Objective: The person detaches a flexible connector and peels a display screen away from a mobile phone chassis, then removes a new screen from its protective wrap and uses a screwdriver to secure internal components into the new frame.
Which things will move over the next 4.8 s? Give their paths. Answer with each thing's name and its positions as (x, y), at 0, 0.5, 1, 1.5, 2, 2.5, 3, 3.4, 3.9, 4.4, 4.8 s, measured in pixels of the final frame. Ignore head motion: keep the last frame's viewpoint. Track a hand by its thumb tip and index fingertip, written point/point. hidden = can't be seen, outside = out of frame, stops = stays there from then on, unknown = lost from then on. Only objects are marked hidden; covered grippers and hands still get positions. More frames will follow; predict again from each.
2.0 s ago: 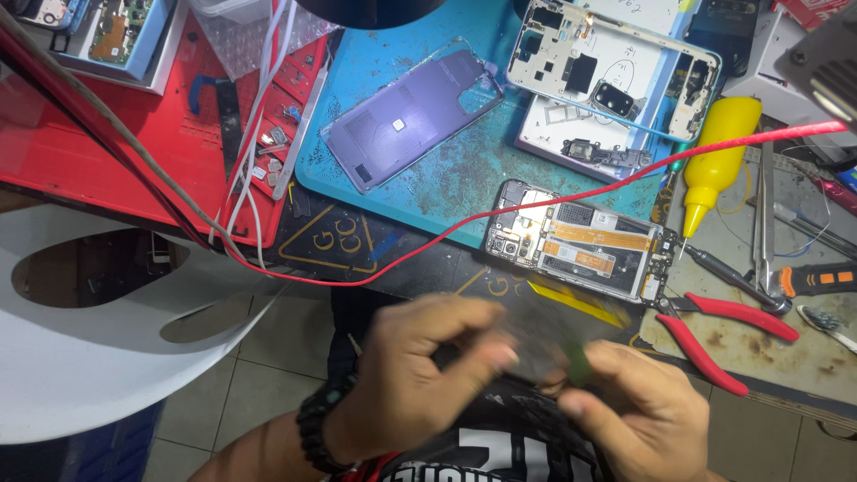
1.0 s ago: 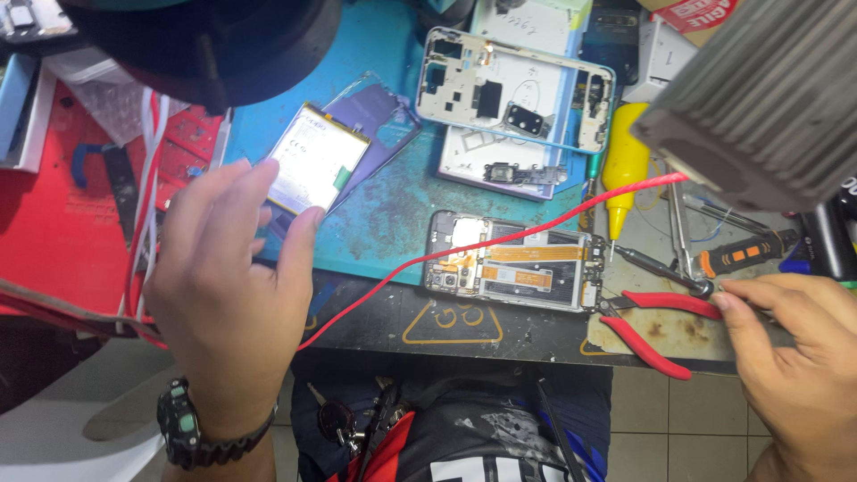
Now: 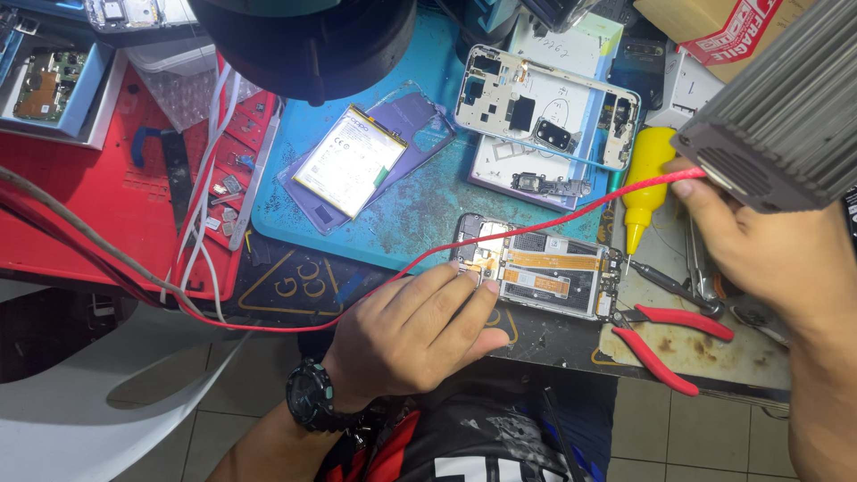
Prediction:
small metal blade: hidden hidden hidden hidden hidden hidden (629, 161) (567, 349) (547, 375) hidden hidden
left hand: (502, 335)/(488, 285) (516, 351)/(484, 224) (517, 350)/(485, 221) (512, 342)/(479, 230) (509, 335)/(481, 229) (506, 333)/(482, 232) (506, 334)/(477, 235) (546, 391)/(533, 328) (514, 383)/(530, 368) (519, 323)/(489, 283) (517, 318)/(492, 277)
right hand: (684, 186)/(692, 163) (641, 180)/(631, 164) (626, 152)/(638, 146) (635, 169)/(645, 157) (636, 154)/(637, 160) (634, 158)/(631, 162) (655, 159)/(646, 164) (601, 348)/(595, 337) (569, 389)/(559, 376) (545, 311)/(528, 283) (544, 309)/(521, 283)

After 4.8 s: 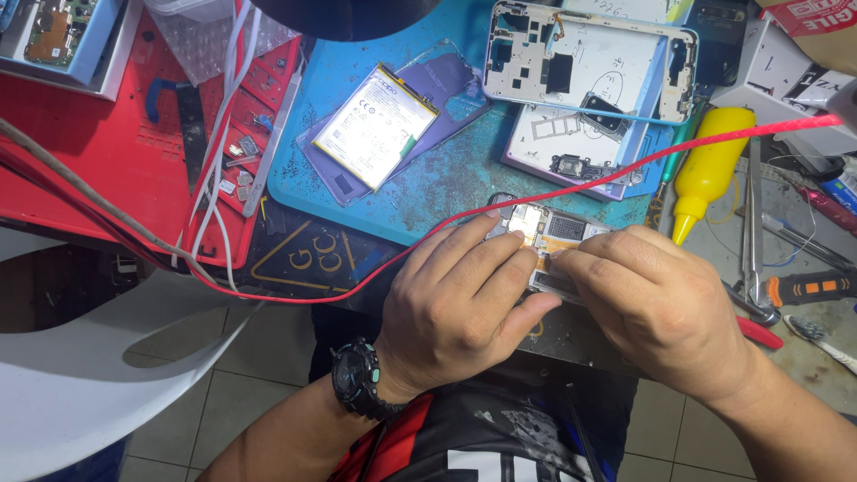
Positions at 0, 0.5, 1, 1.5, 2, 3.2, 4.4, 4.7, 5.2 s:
phone chassis with orange flex cables: (561, 248) (562, 249) (567, 254) (574, 253) (577, 257) (568, 257) (572, 258) stops
right hand: (581, 292)/(560, 262) (596, 298)/(563, 262) (632, 305)/(596, 269) (646, 309)/(612, 275) (653, 310)/(623, 278) (601, 322)/(563, 284) (648, 342)/(612, 297) (652, 351)/(619, 303) (652, 313)/(626, 278)

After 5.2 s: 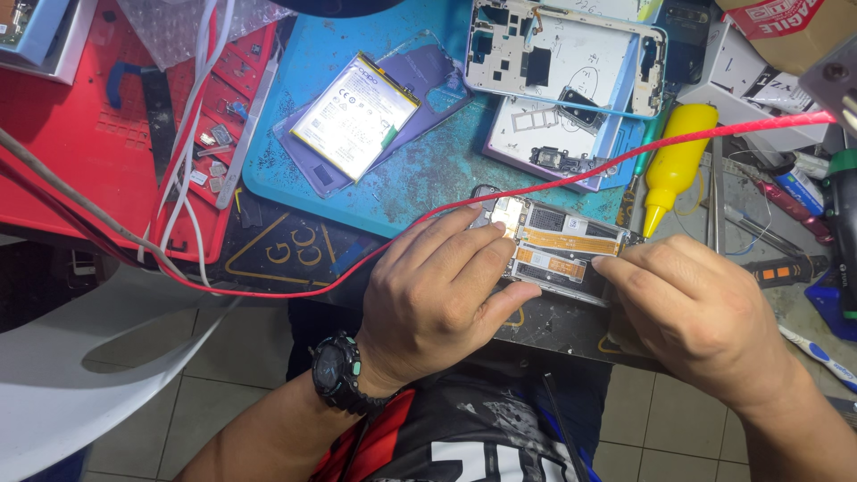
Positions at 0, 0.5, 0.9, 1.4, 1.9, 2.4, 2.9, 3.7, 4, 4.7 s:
phone chassis with orange flex cables: (556, 249) (554, 247) (553, 247) (553, 246) (548, 242) (546, 242) (540, 240) stops
small metal blade: hidden hidden hidden hidden (595, 270) (594, 272) (591, 271) (592, 272) (592, 277) (629, 267)
right hand: (627, 299)/(604, 265) (618, 293)/(596, 264) (619, 293)/(596, 265) (631, 311)/(606, 267) (607, 282)/(607, 268) (607, 280)/(606, 268) (606, 277)/(604, 264) (605, 276)/(603, 265) (603, 282)/(600, 274) (647, 265)/(651, 250)

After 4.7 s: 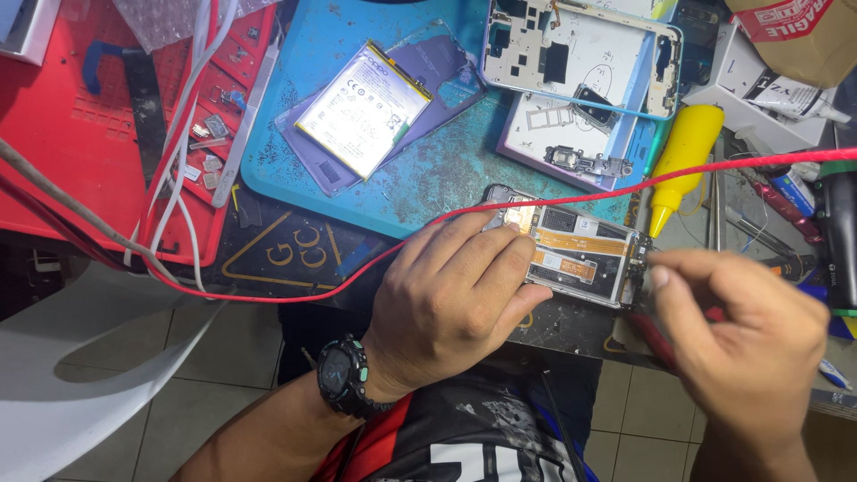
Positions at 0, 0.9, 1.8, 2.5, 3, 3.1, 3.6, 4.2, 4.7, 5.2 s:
phone chassis with orange flex cables: (564, 249) (567, 249) (568, 254) (571, 253) (573, 254) (571, 252) (544, 250) (530, 244) stops
left hand: (540, 295)/(529, 247) (545, 298)/(536, 240) (545, 299)/(538, 213) (548, 303)/(540, 210) (544, 304)/(541, 221) (548, 306)/(536, 231) (534, 291)/(535, 209) (534, 287)/(524, 197) (534, 289)/(521, 188) (534, 291)/(524, 186)
right hand: (666, 273)/(670, 258) (667, 206)/(658, 198) (636, 295)/(613, 272) (640, 287)/(637, 287) (610, 423)/(602, 407) (616, 412)/(594, 391) (541, 267)/(549, 249) (537, 262)/(543, 246) (536, 254)/(546, 240) (554, 283)/(551, 268)

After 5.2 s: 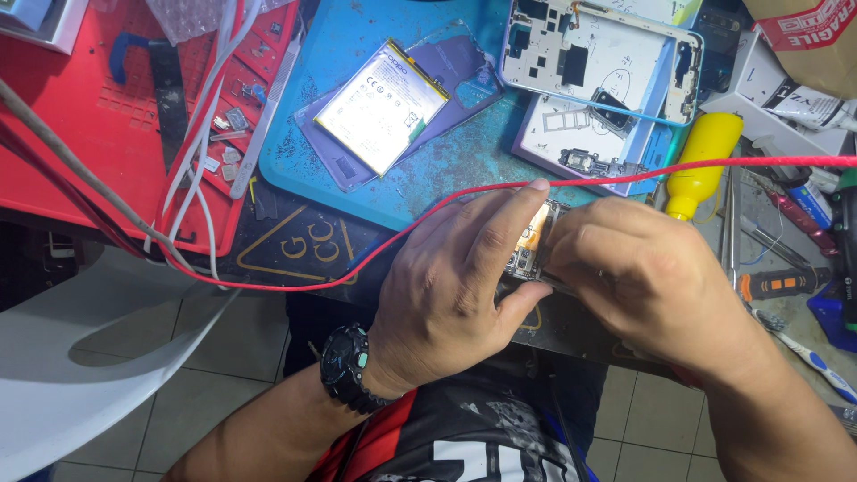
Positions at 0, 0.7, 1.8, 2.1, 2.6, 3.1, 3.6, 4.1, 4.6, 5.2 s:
phone chassis with orange flex cables: (538, 241) (566, 278) (596, 246) (601, 248) (588, 255) (581, 327) (605, 317) (625, 306) (636, 310) (610, 311)
phone display screen: hidden hidden hidden hidden hidden hidden (594, 315) (608, 301) (609, 301) (605, 323)
left hand: (544, 290)/(537, 183) (549, 293)/(585, 200) (544, 288)/(559, 158) (544, 290)/(563, 168) (549, 313)/(537, 230) (593, 408)/(585, 292) (617, 396)/(592, 277) (642, 402)/(610, 255) (650, 412)/(604, 246) (582, 396)/(588, 242)
right hand: (564, 283)/(562, 267) (582, 282)/(559, 253) (706, 315)/(689, 288) (673, 302)/(724, 262) (616, 322)/(659, 278) (602, 422)/(631, 366) (606, 432)/(621, 368) (606, 411)/(622, 331) (610, 395)/(612, 332) (587, 405)/(638, 343)

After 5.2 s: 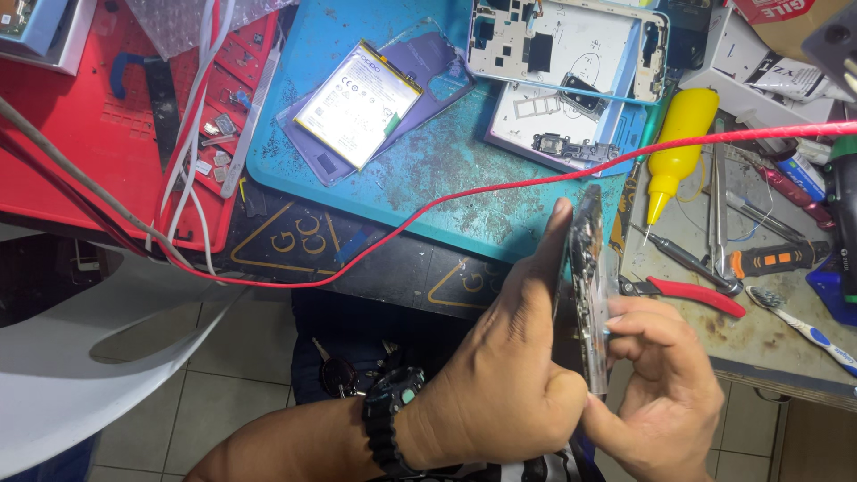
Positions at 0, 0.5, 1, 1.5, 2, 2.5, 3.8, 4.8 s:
phone chassis with orange flex cables: (591, 291) (688, 281) (623, 242) (591, 246) (577, 233) (565, 221) stops
phone display screen: (566, 295) (529, 296) (482, 314) (475, 337) (456, 364) (487, 378) (551, 365) (531, 421)
left hand: (552, 370)/(543, 215) (496, 361)/(544, 249) (442, 368)/(510, 268) (467, 363)/(508, 290) (441, 359)/(484, 338) (470, 390)/(511, 362) (555, 452)/(523, 296) (535, 359)/(525, 365)
right hand: (574, 387)/(620, 322) (691, 381)/(755, 303) (645, 311)/(692, 264) (625, 310)/(661, 254) (621, 289)/(648, 241) (598, 327)/(609, 302) (570, 363)/(569, 333) (539, 391)/(531, 381)

